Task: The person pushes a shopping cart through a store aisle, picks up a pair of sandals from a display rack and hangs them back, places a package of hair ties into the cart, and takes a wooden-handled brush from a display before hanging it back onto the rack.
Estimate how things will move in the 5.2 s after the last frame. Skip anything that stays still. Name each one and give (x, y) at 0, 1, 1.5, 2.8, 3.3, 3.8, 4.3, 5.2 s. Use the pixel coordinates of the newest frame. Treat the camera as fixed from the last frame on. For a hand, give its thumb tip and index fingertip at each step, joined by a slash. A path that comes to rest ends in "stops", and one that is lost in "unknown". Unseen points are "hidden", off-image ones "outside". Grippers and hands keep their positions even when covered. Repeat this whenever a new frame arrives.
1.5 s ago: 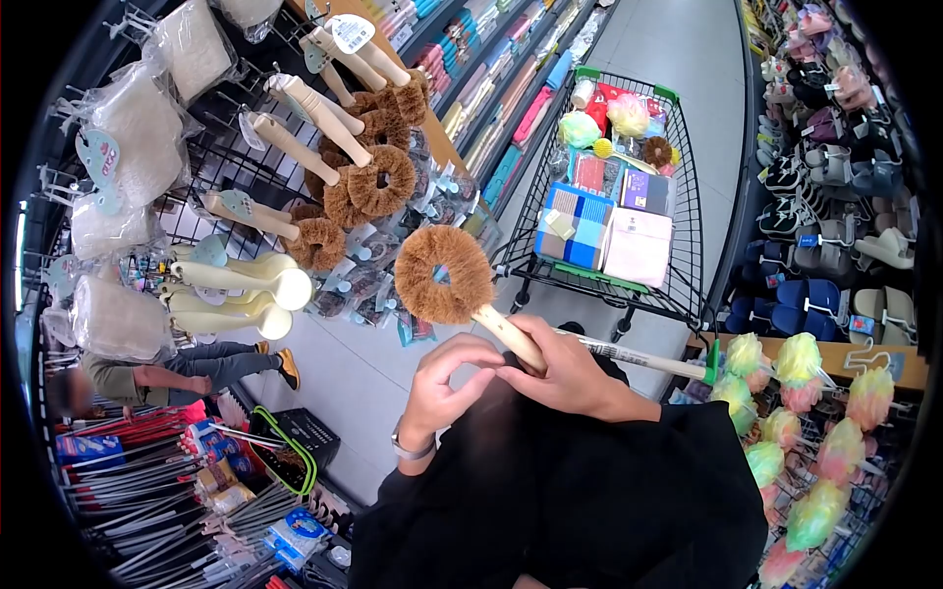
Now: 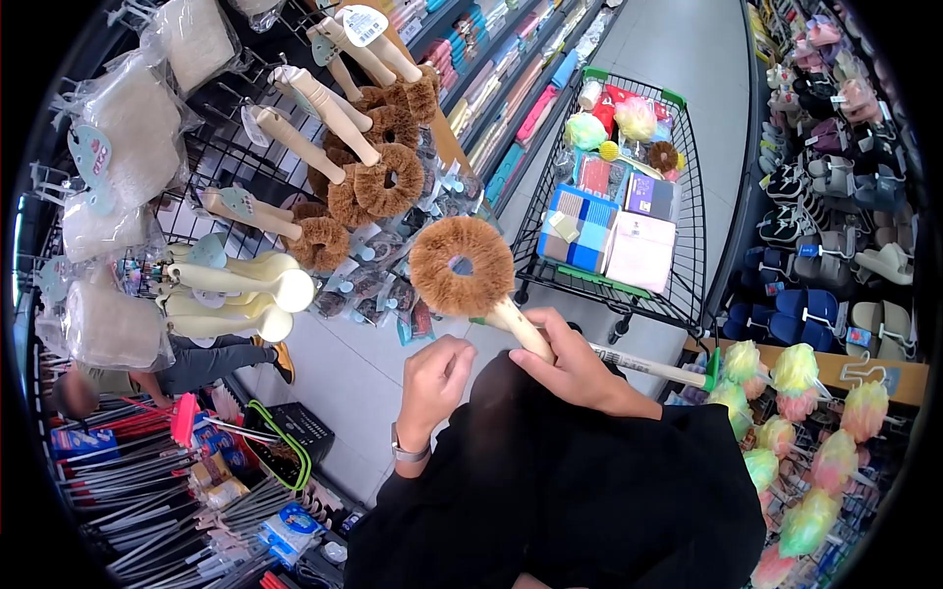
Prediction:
wooden-handled brown bristle brush: (494, 302) (520, 296) (521, 302) (497, 327) (496, 329) (491, 325) (491, 320) (487, 328)
left hand: (452, 368)/(465, 359) (477, 354)/(480, 349) (482, 359)/(487, 352) (507, 391)/(510, 376) (508, 392)/(505, 381) (505, 387)/(500, 381) (509, 381)/(505, 376) (510, 392)/(509, 390)
right hand: (512, 360)/(518, 319) (528, 368)/(532, 359) (525, 372)/(531, 359) (507, 390)/(510, 362) (504, 396)/(512, 365) (504, 386)/(494, 347) (506, 379)/(494, 345) (504, 387)/(485, 352)

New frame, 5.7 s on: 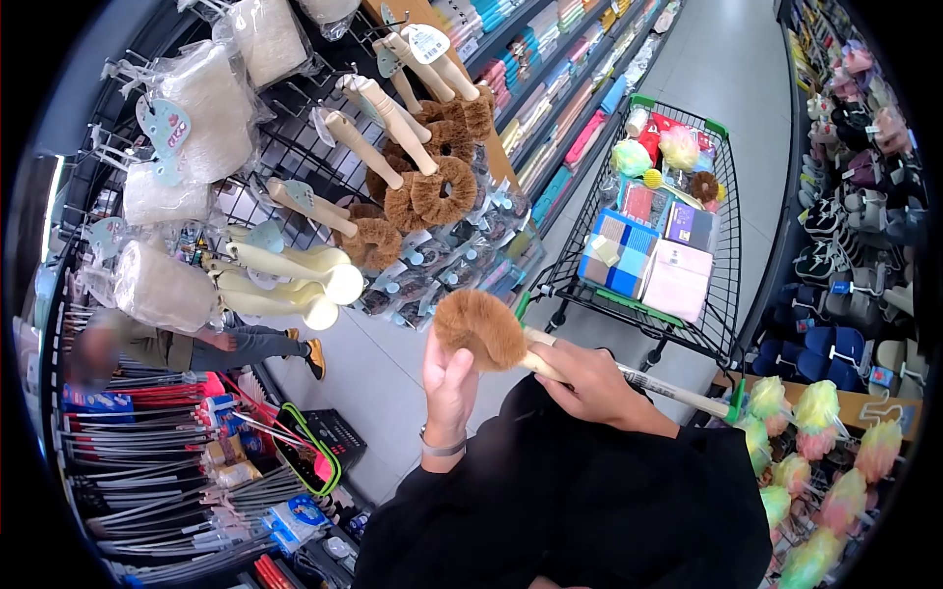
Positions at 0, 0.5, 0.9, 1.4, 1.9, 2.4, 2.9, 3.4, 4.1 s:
wooden-handled brown bristle brush: (516, 350) (470, 383) (467, 342) (479, 342) (493, 337) (494, 345) (477, 345) (476, 359) (439, 388)
left hand: (457, 349)/(452, 306) (400, 346)/(433, 305) (406, 329)/(419, 305) (439, 331)/(446, 311) (457, 339)/(483, 330) (465, 341)/(490, 328) (463, 342)/(482, 334) (482, 349)/(504, 344) (435, 383)/(453, 368)
right hand: (543, 379)/(530, 346) (556, 373)/(556, 363) (559, 368)/(549, 351) (575, 362)/(536, 351) (526, 360)/(492, 333) (535, 376)/(495, 340) (505, 392)/(473, 338) (510, 371)/(469, 349) (429, 401)/(420, 388)

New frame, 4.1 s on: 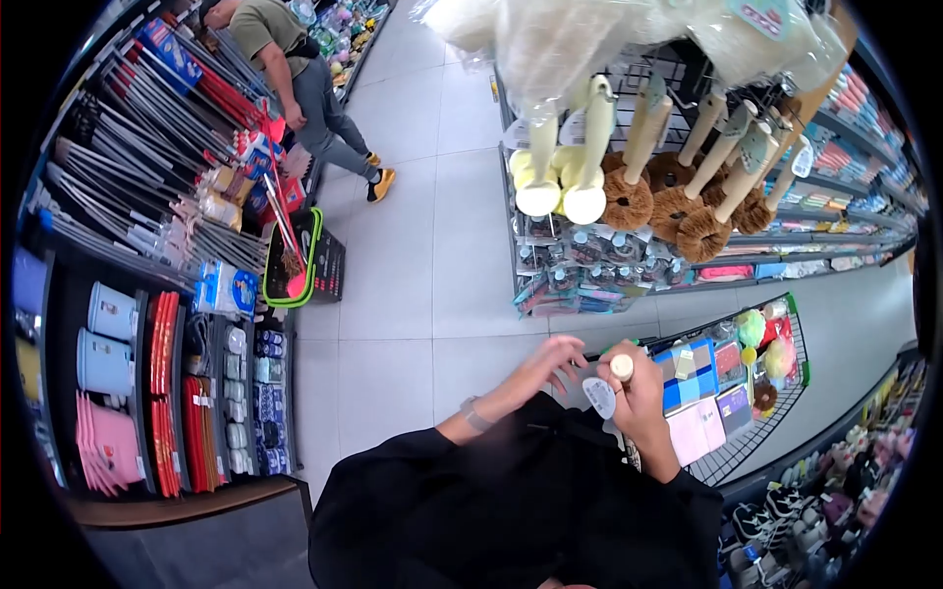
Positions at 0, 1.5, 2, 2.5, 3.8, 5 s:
wooden-handled brown bristle brush: (622, 374) (624, 371) (633, 380) (631, 384) (650, 338) (714, 238)
left hand: (570, 351)/(584, 351) (602, 347)/(616, 342) (607, 339)/(612, 345) (615, 337)/(620, 330) (639, 304)/(649, 246) (672, 110)/(686, 137)
right hand: (597, 373)/(606, 359) (620, 358)/(631, 345) (610, 367)/(634, 357) (624, 352)/(632, 352) (655, 286)/(648, 284) (719, 131)/(694, 150)

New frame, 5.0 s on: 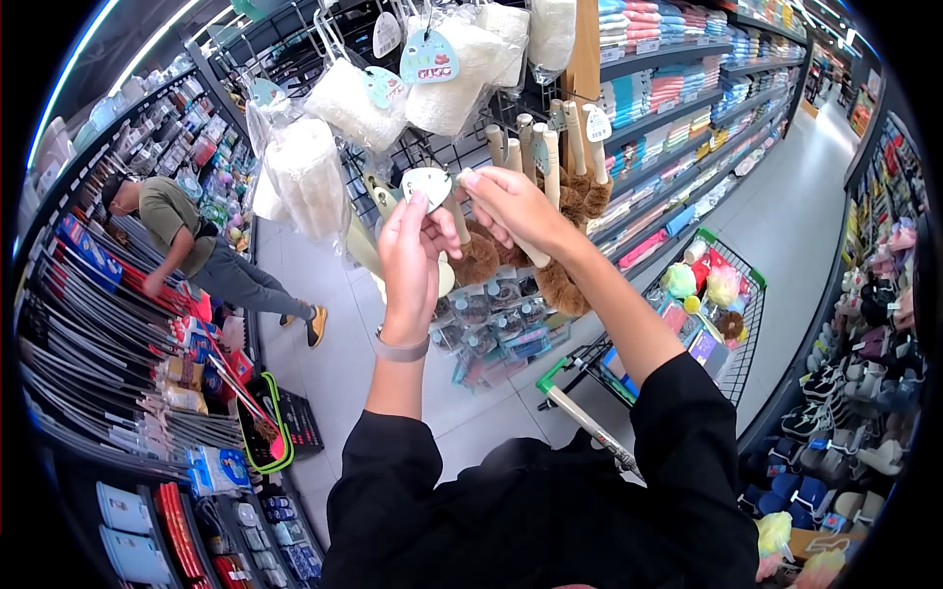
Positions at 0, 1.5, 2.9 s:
wooden-handled brown bristle brush: (530, 250) (529, 245) (475, 244)
left hand: (416, 194)/(439, 202) (414, 174)/(417, 161) (509, 327)/(515, 317)
right hand: (469, 178)/(465, 202) (462, 163)/(468, 192) (600, 343)/(586, 346)

